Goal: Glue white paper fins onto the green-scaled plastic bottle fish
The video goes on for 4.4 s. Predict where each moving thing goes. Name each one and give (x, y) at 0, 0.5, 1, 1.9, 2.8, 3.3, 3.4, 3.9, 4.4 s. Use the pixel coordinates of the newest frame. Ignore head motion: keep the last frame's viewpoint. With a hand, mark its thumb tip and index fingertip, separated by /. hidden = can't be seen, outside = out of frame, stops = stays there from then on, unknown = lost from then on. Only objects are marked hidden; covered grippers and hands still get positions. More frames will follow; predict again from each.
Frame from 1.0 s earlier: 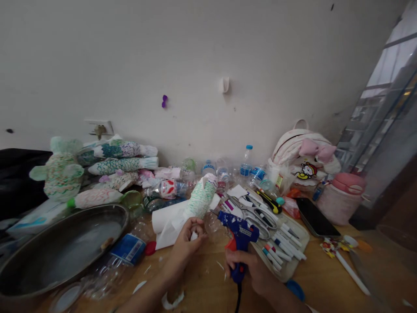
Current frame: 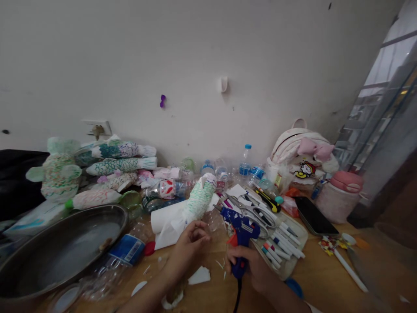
small white paper fin piece: (199, 276) (199, 276) (201, 278) (188, 252) (196, 248) (196, 248) (192, 249) (195, 263) (201, 258)
left hand: (213, 235)/(207, 229) (214, 236)/(207, 243) (203, 224)/(204, 233) (182, 213)/(187, 215) (188, 216)/(193, 219) (193, 219)/(195, 220) (193, 220)/(194, 224) (190, 222)/(187, 234) (192, 218)/(195, 224)

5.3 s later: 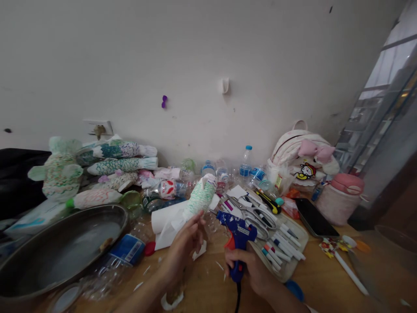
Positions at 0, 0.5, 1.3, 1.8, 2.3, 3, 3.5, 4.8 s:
small white paper fin piece: (200, 250) (193, 248) (194, 248) hidden hidden hidden (200, 262) hidden
left hand: (198, 223)/(204, 211) (182, 217)/(187, 207) (185, 218)/(189, 202) (216, 240)/(219, 235) (185, 215)/(193, 211) (209, 233)/(211, 224) (216, 244)/(213, 224) (211, 240)/(213, 246)
right hand: (228, 253)/(232, 264) (228, 253)/(233, 263) (228, 252)/(233, 261) (228, 251)/(232, 262) (228, 253)/(233, 263) (227, 251)/(233, 262) (226, 244)/(229, 251) unknown

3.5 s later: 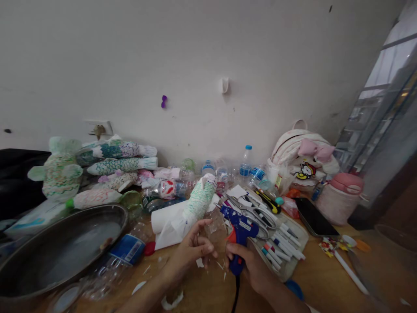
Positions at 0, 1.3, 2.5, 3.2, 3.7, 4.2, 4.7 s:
blue hot glue gun: (242, 230) hidden (232, 236) (237, 230) (241, 228) (245, 226) (249, 224)
small white paper fin piece: (200, 262) hidden (202, 257) (214, 250) (217, 246) (220, 243) (223, 239)
left hand: (215, 244)/(213, 224) (211, 240)/(213, 246) (199, 231)/(195, 227) (201, 226)/(200, 230) (211, 250)/(209, 263) (213, 255)/(212, 263) (212, 258)/(226, 251)

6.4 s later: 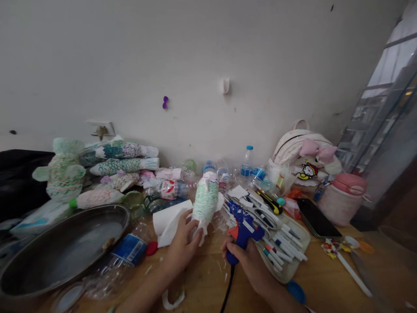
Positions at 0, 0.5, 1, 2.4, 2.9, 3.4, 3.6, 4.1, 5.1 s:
blue hot glue gun: (245, 227) (241, 233) (239, 233) (238, 237) (238, 238) (236, 233) (235, 231) (236, 230) (241, 233)
left hand: (200, 227)/(204, 226) (204, 234)/(209, 234) (198, 222)/(200, 224) (204, 229)/(206, 232) (203, 227)/(206, 227) (203, 229)/(206, 228) (203, 228)/(206, 227) (203, 228)/(207, 226) (205, 230)/(209, 232)
right hand: (227, 244)/(227, 245) (227, 248)/(220, 244) (229, 246)/(227, 238) (228, 245)/(227, 234) (229, 245)/(227, 237) unknown

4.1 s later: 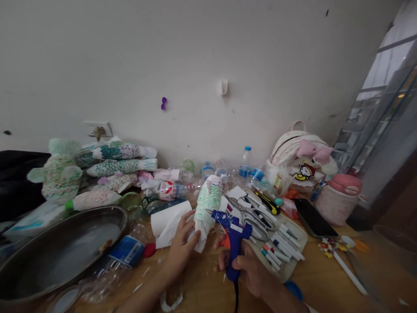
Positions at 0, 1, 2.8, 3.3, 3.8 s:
right hand: (234, 268)/(225, 244) (234, 248)/(233, 245) unknown

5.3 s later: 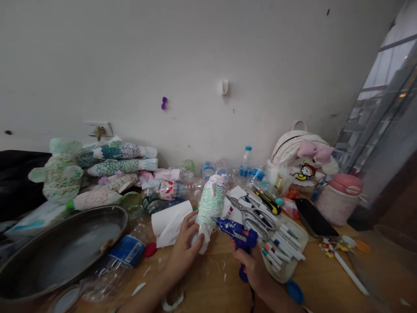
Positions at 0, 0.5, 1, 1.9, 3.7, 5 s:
green-scaled bottle fish: (210, 207) (210, 207) (210, 207) (210, 207) (209, 207) (197, 209)
left hand: (205, 231)/(208, 235) (204, 230)/(208, 231) (204, 230)/(207, 233) (203, 230)/(207, 232) (203, 229)/(207, 232) (176, 211)/(178, 214)

